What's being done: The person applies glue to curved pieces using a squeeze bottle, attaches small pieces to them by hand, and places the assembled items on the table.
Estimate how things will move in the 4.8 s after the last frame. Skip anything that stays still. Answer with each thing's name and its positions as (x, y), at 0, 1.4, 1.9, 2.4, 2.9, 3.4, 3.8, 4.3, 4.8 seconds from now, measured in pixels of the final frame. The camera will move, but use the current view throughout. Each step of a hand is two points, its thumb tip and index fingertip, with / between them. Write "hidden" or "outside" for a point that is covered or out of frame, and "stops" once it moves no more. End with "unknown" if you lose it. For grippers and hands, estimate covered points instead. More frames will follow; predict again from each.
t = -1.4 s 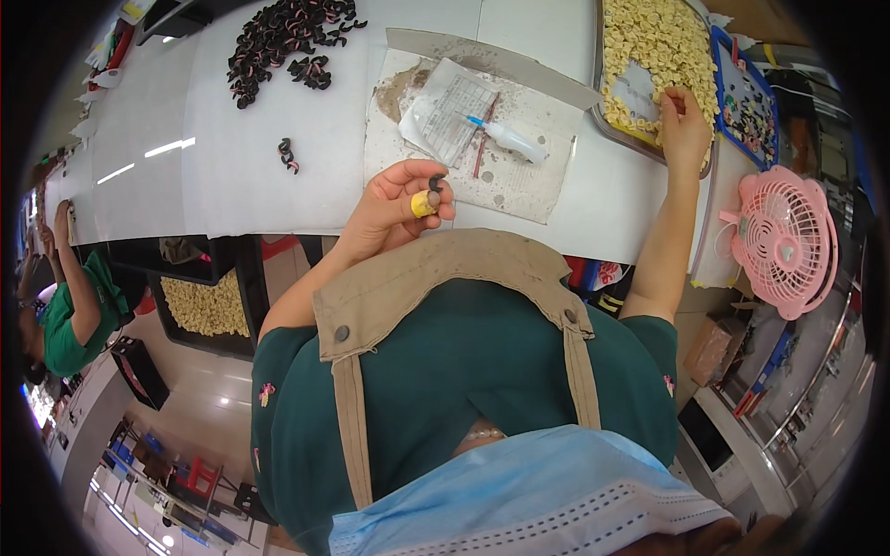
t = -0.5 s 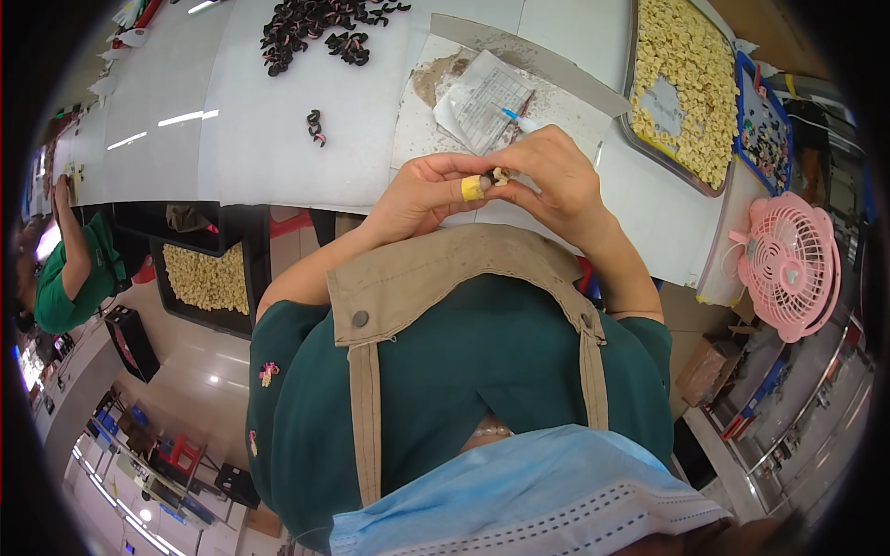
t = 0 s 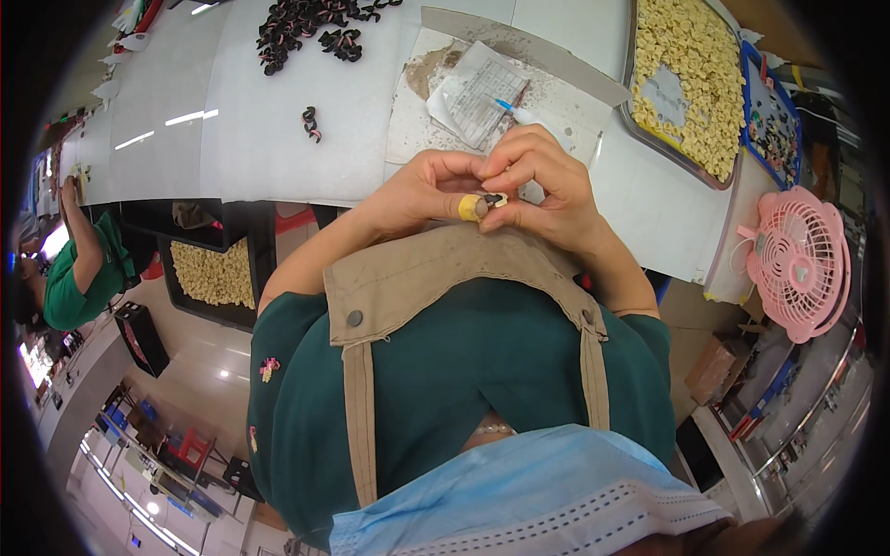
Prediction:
black curved piece: (492, 200) hidden hidden (174, 106) stops
small cream plastic piece: (501, 200) hidden hidden (176, 106) stops
left hand: (485, 202)/(505, 182) (217, 94)/(211, 89) (139, 141)/(126, 109) (180, 404)/(169, 399) (194, 405)/(179, 395) (198, 358)/(185, 344) (214, 297)/(201, 271) (221, 244)/(215, 216) (327, 144)/(323, 132)
right hand: (487, 223)/(499, 187) (685, 356)/(696, 300) (705, 517)/(752, 475) unknown

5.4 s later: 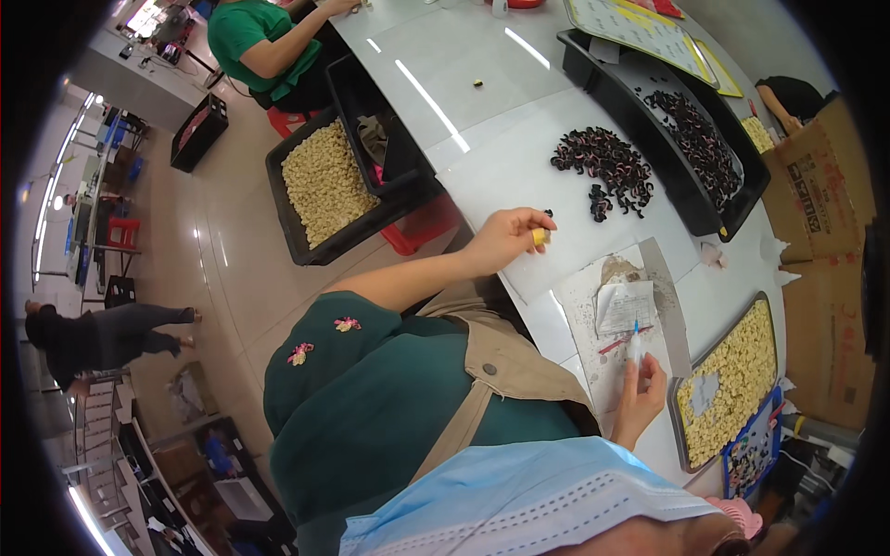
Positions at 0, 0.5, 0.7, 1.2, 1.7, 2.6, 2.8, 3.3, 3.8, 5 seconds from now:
white glue squeeze bottle with blue nozzle: (636, 353) (640, 367) (642, 369) (629, 399) (618, 393) (616, 399) (615, 398) (646, 379) (649, 355) (649, 355)
black curved piece: hidden hidden (586, 338) (590, 347) (587, 346) (591, 347) (590, 345) (595, 339) hidden (606, 348)
left hand: (542, 235)/(551, 228) (591, 323)/(599, 316) (581, 334)/(592, 323) (579, 353)/(592, 340) (573, 351)/(590, 339) stops
right hand: (633, 367)/(649, 358) (633, 371)/(646, 369) (634, 374)/(643, 371) (610, 396)/(628, 399) (597, 388)/(617, 392) (597, 394)/(616, 397) (598, 392)/(615, 396) (643, 379)/(650, 381) (708, 388)/(714, 386) (592, 363)/(606, 345)

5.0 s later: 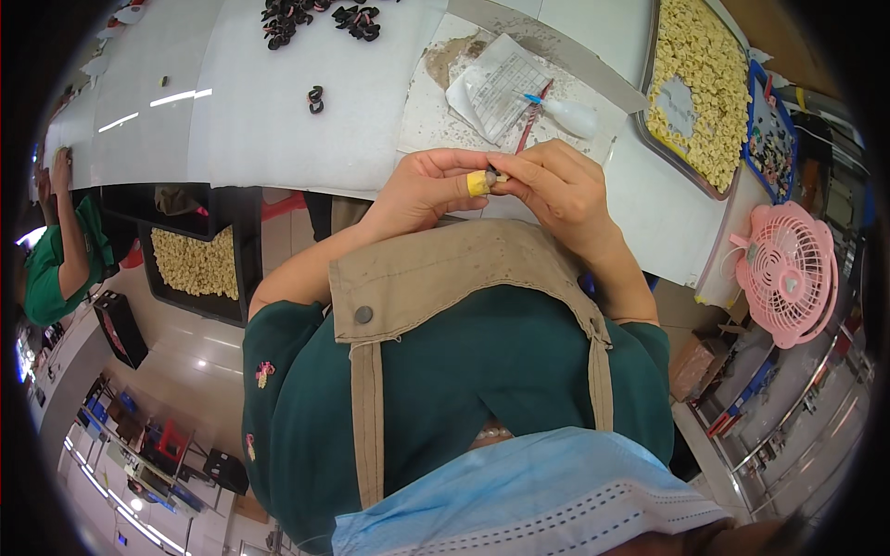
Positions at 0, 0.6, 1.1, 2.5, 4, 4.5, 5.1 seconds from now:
white glue squeeze bottle with blue nozzle: (567, 115) (567, 115) (567, 115) (567, 115) (569, 127) (568, 197) (549, 207)
black curved piece: (494, 174) (518, 218) (509, 204) hidden (174, 88) stops
small cream plastic piece: (501, 178) (521, 219) (514, 207) hidden (176, 87) stops
black curved piece: (316, 107) (316, 107) (316, 107) (316, 107) (405, 151) (471, 166) (472, 171)
left hand: (482, 177)/(495, 160) (497, 220)/(508, 201) (490, 211)/(505, 192) (193, 85)/(183, 82) (394, 158)/(390, 133) (470, 180)/(469, 153) (463, 187)/(470, 158)
right hand: (507, 182)/(500, 157) (509, 225)/(514, 201) (500, 212)/(510, 186) (533, 170)/(554, 134) (563, 134)/(578, 113) (549, 200)/(565, 185) (524, 210)/(547, 198)

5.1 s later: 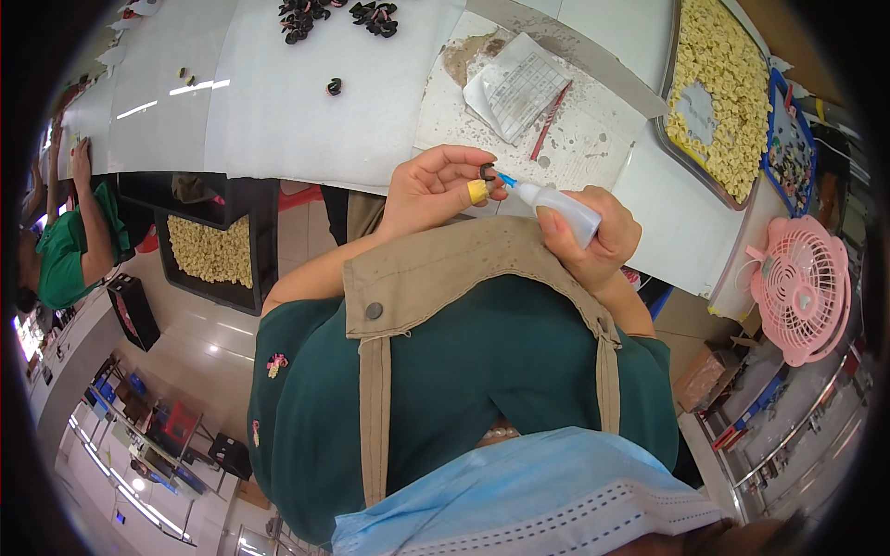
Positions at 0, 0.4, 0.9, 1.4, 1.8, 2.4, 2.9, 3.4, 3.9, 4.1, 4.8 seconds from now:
white glue squeeze bottle with blue nozzle: (563, 211) (571, 215) (565, 218) (597, 150) (570, 123) stops
black curved piece: (488, 171) (489, 170) (487, 171) (482, 166) (466, 157) (492, 163) (495, 163) (507, 172) (515, 197) (517, 203) (525, 186)
small cream plastic piece: hidden hidden hidden hidden hidden hidden (548, 174) (525, 184) (520, 199) (523, 204) (529, 189)
left hand: (479, 187)/(487, 158) (481, 187)/(489, 158) (480, 187)/(486, 157) (475, 184)/(481, 154) (456, 173)/(469, 143) (481, 181)/(491, 151) (487, 176)/(500, 151) (492, 181)/(509, 164) (505, 198)/(527, 180) (505, 206)/(523, 188) (501, 176)/(525, 177)
right hand: (539, 213)/(562, 202) (548, 213)/(568, 204) (543, 219)/(563, 210) (597, 152)/(614, 143) (669, 124)/(673, 120) (701, 116)/(696, 96) (552, 176)/(546, 154) (519, 183)/(528, 172) (510, 198)/(518, 181) (516, 209)/(521, 187) (517, 193)/(529, 165)

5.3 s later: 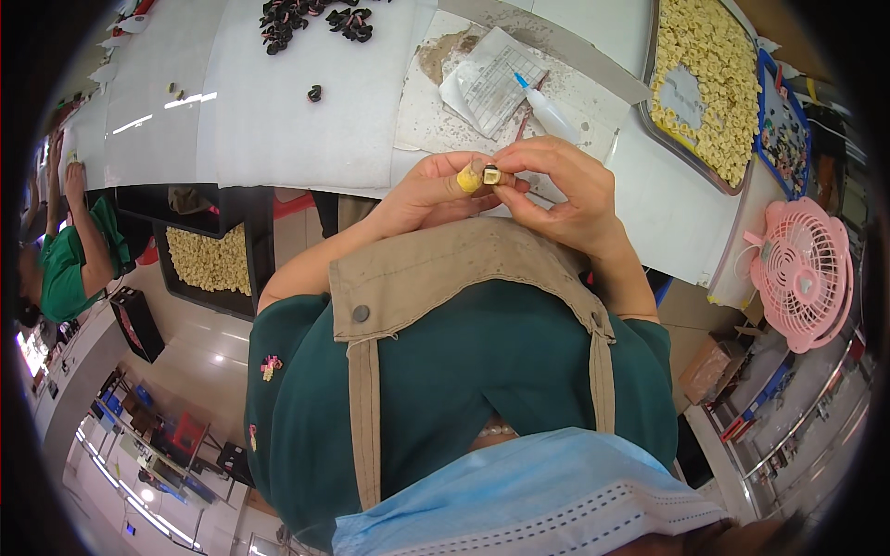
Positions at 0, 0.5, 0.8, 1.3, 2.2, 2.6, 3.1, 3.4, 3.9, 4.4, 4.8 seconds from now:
white glue squeeze bottle with blue nozzle: (551, 115) (551, 115) (551, 115) (551, 115) (576, 154) (568, 189) (569, 185) (571, 186) (573, 192) (567, 195) (560, 192)
black curved piece: (492, 172) (381, 109) (181, 99) stops
small cream plastic piece: (492, 177) (382, 112) (183, 102) stops
black curved piece: (314, 95) (314, 95) (314, 95) (313, 94) (467, 154) (456, 154) (461, 156) (461, 155) (473, 162) stops
left hand: (474, 167)/(511, 172) (379, 118)/(374, 97) (189, 101)/(178, 102) (312, 107)/(306, 92) (469, 168)/(474, 138) (467, 170)/(475, 140) (465, 172)/(473, 139) (462, 164)/(466, 145) (468, 178)/(471, 149) stops
right hand: (508, 180)/(511, 162) (514, 174)/(530, 137) (536, 154)/(547, 131) (550, 153)/(554, 142) (557, 163)/(575, 145) (543, 196)/(563, 172) (546, 194)/(564, 175) (550, 191)/(566, 175) (551, 193)/(570, 181) (541, 193)/(564, 186) (535, 190)/(556, 183)

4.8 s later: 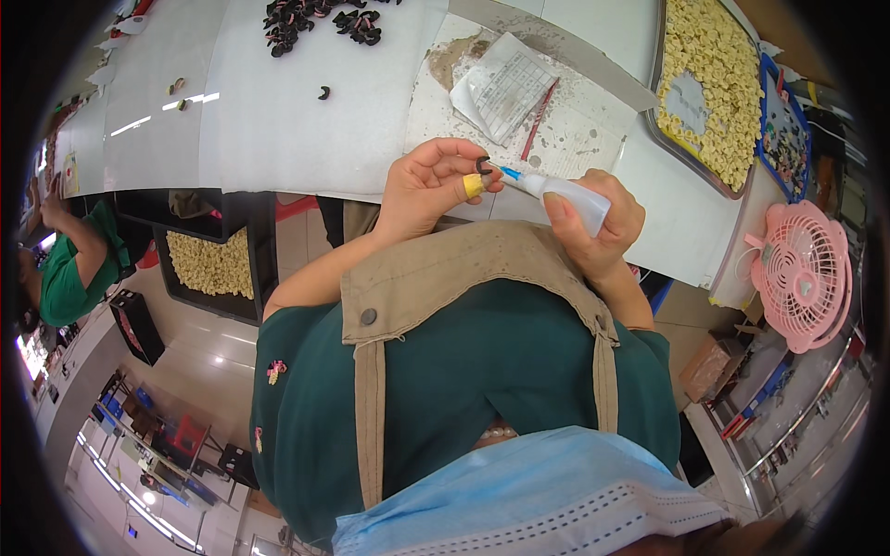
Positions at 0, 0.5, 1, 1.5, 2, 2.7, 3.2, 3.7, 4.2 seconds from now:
white glue squeeze bottle with blue nozzle: (572, 200) (572, 207) (573, 215) (572, 215) (596, 142) (578, 116) stops
black curved piece: (483, 164) (483, 166) (484, 168) (482, 168) (479, 163) (483, 165) (483, 165) (498, 160) (507, 171)
small cream plastic piece: hidden hidden hidden hidden hidden hidden hidden (597, 142) (516, 175)
left hand: (479, 180)/(478, 152) (480, 182)/(479, 153) (479, 183)/(479, 155) (477, 183)/(477, 155) (473, 179)/(473, 151) (479, 180)/(479, 151) (478, 181)/(481, 154) (493, 174)/(497, 147) (491, 180)/(503, 161)

